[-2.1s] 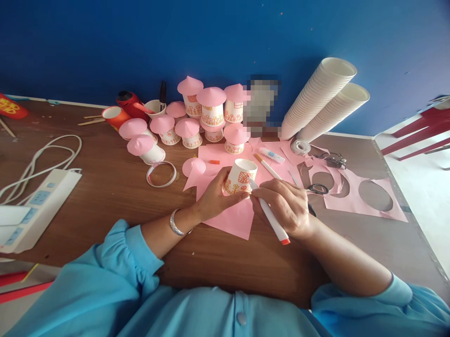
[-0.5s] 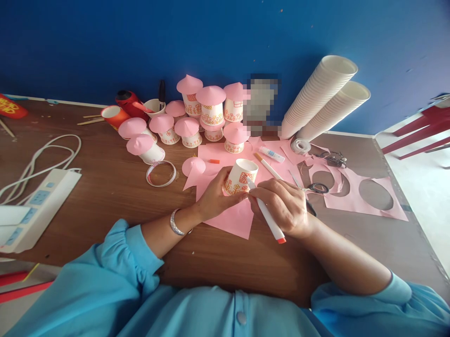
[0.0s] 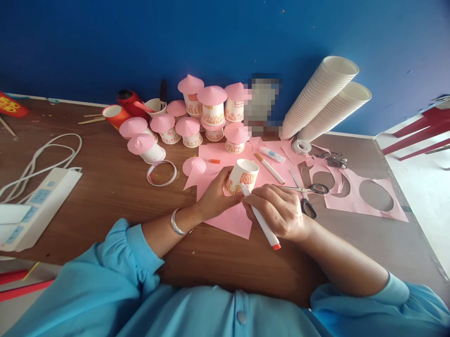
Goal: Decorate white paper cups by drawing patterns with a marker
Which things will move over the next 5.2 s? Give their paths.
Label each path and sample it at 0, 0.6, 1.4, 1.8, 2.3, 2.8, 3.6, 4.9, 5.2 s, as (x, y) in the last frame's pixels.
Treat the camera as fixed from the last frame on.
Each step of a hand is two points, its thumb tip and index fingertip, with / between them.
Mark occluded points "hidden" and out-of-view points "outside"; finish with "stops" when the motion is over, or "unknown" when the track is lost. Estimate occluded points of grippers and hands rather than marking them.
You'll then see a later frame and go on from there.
white paper cup with orange drawings: (243, 177) (243, 177) (243, 177) (243, 177) (238, 174) (232, 168) (236, 173) (243, 164) (240, 161)
white marker with orange end: (261, 218) (261, 217) (265, 213) (272, 217) (288, 178) (271, 182) (267, 187) (270, 184) (270, 180)
left hand: (249, 196)/(241, 173) (249, 196)/(241, 173) (251, 195)/(241, 173) (250, 196)/(242, 173) (244, 188)/(241, 172) (238, 181)/(240, 170) (247, 191)/(248, 170) (247, 180)/(243, 156) (248, 179)/(240, 156)
right hand: (248, 202)/(247, 203) (249, 201)/(247, 202) (253, 195)/(251, 198) (257, 201)/(254, 202) (262, 183)/(271, 163) (244, 196)/(256, 169) (233, 196)/(251, 169) (253, 179)/(254, 164) (254, 173)/(251, 162)

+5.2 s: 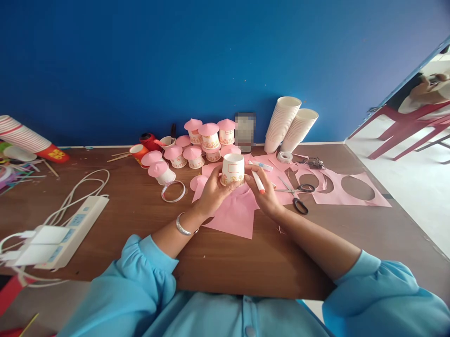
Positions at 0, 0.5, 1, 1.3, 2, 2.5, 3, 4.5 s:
white paper cup with orange drawings: (233, 169) (231, 174) (233, 179) stops
white marker with orange end: (257, 181) (275, 189) (268, 194) (263, 199) (255, 201) (253, 201) (251, 200) (251, 206)
left hand: (240, 181)/(233, 166) (237, 183)/(235, 169) (236, 191)/(243, 183) (240, 188)/(237, 180) (244, 191)/(237, 182) stops
right hand: (244, 176)/(242, 170) (255, 183)/(250, 177) (253, 187)/(253, 186) (248, 191)/(246, 189) (243, 192)/(241, 189) (241, 192)/(238, 189) (242, 191)/(238, 189) (240, 195)/(237, 193)

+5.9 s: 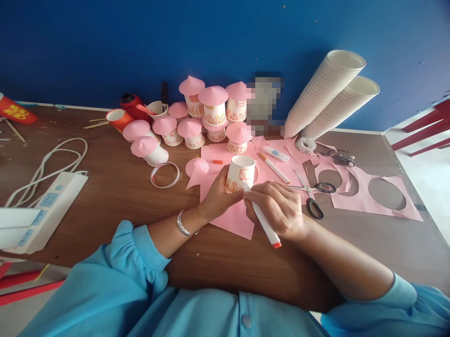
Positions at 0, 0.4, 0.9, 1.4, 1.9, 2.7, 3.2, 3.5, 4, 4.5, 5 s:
white marker with orange end: (262, 216) (260, 213) (265, 220) (267, 212) (266, 211) (265, 215) (267, 211) (267, 211) (265, 212) (270, 212) (269, 212)

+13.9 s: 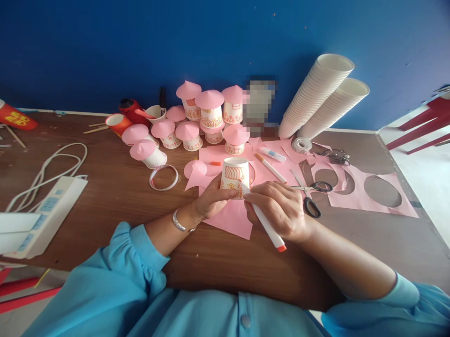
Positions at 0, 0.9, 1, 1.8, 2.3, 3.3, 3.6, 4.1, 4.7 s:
white marker with orange end: (264, 220) (268, 213) (268, 213) (261, 221) (266, 214) (258, 224) (259, 222) (263, 216) (268, 211)
right hand: (249, 200)/(245, 201) (253, 193)/(251, 193) (253, 193)/(250, 192) (247, 202)/(245, 202) (251, 194)/(249, 195) (244, 207)/(242, 206) (246, 205)/(243, 204) (249, 197)/(247, 197) (255, 193)/(252, 191)

